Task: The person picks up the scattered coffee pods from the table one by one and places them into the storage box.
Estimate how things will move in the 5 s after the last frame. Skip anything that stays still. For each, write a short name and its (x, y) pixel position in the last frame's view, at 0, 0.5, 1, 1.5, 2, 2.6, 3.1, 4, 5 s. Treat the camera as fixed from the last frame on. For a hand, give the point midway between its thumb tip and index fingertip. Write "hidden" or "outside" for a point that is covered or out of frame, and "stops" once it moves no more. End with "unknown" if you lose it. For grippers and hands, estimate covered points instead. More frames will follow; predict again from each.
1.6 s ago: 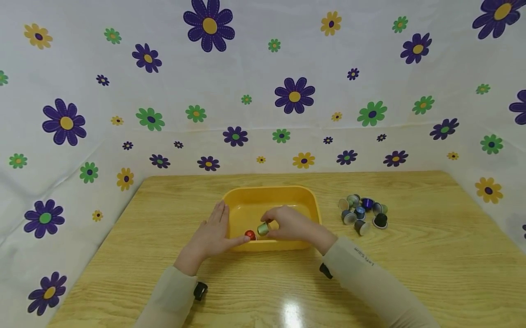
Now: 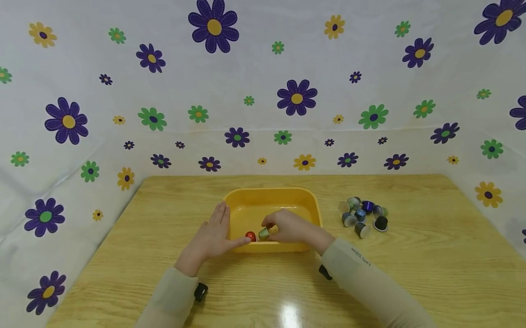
right hand: (257, 229) (256, 230) (255, 230) (255, 230) (254, 229) (257, 223) (268, 215) (297, 208) (331, 208)

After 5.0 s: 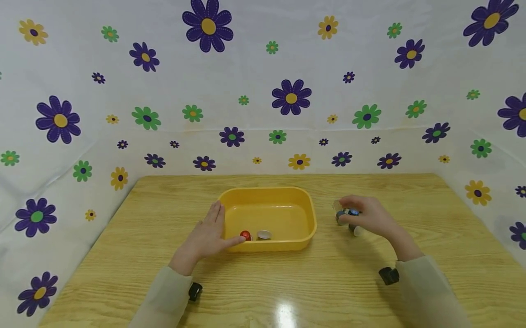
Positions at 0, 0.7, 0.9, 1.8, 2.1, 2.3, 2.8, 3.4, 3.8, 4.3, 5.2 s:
black coffee pod: (373, 221) (373, 221) (373, 221) (373, 221) (373, 221) (373, 222) (374, 221) (374, 222) (374, 223) (373, 222) (362, 214)
right hand: (325, 207) (339, 209) (345, 209) (354, 209) (356, 210) (356, 212) (357, 213) (358, 217) (359, 220) (357, 218) (348, 210)

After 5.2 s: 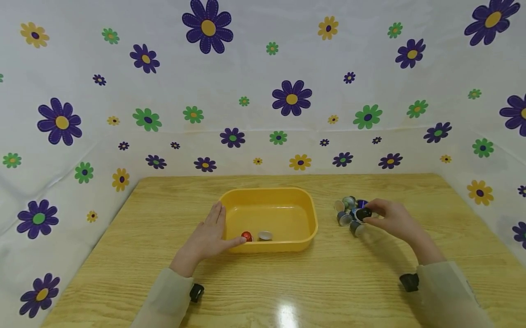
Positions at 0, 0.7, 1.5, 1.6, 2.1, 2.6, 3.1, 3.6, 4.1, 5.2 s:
black coffee pod: (363, 214) (344, 212) (322, 210) (319, 210) (311, 212) (302, 216) (294, 218) (286, 217) (281, 209) (262, 181)
right hand: (349, 210) (331, 209) (311, 207) (309, 207) (300, 209) (292, 213) (285, 215) (278, 214) (272, 206) (254, 181)

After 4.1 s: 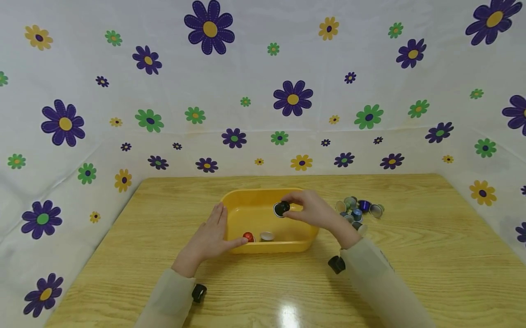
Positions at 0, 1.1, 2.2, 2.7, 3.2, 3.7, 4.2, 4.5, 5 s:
black coffee pod: (282, 209) (263, 181) (246, 196) (240, 194) (240, 193) (240, 195) (248, 224) stops
right hand: (273, 206) (256, 181) (238, 196) (234, 191) (235, 190) (235, 192) (233, 193) (233, 193) (240, 191)

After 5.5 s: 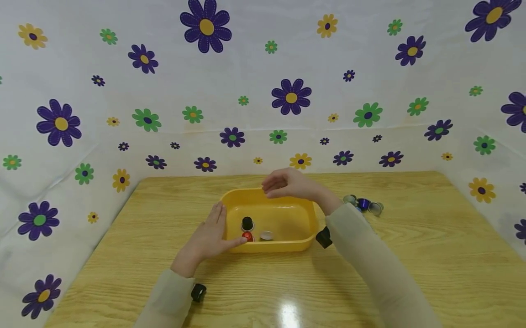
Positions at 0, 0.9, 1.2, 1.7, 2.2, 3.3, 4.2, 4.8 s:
right hand: (256, 190) (285, 193) (293, 194) (308, 196) (323, 200) (337, 211) (343, 216) (342, 219)

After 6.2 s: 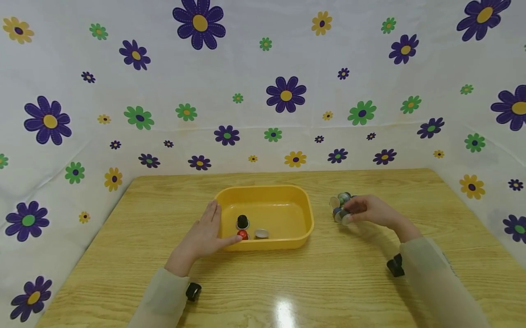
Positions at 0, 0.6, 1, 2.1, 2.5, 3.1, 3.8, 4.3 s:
gray coffee pod: (344, 217) (337, 211) (330, 206) (308, 203) (300, 203) (293, 206) (285, 227) (285, 227)
right hand: (331, 211) (323, 205) (317, 202) (297, 199) (290, 200) (283, 203) stops

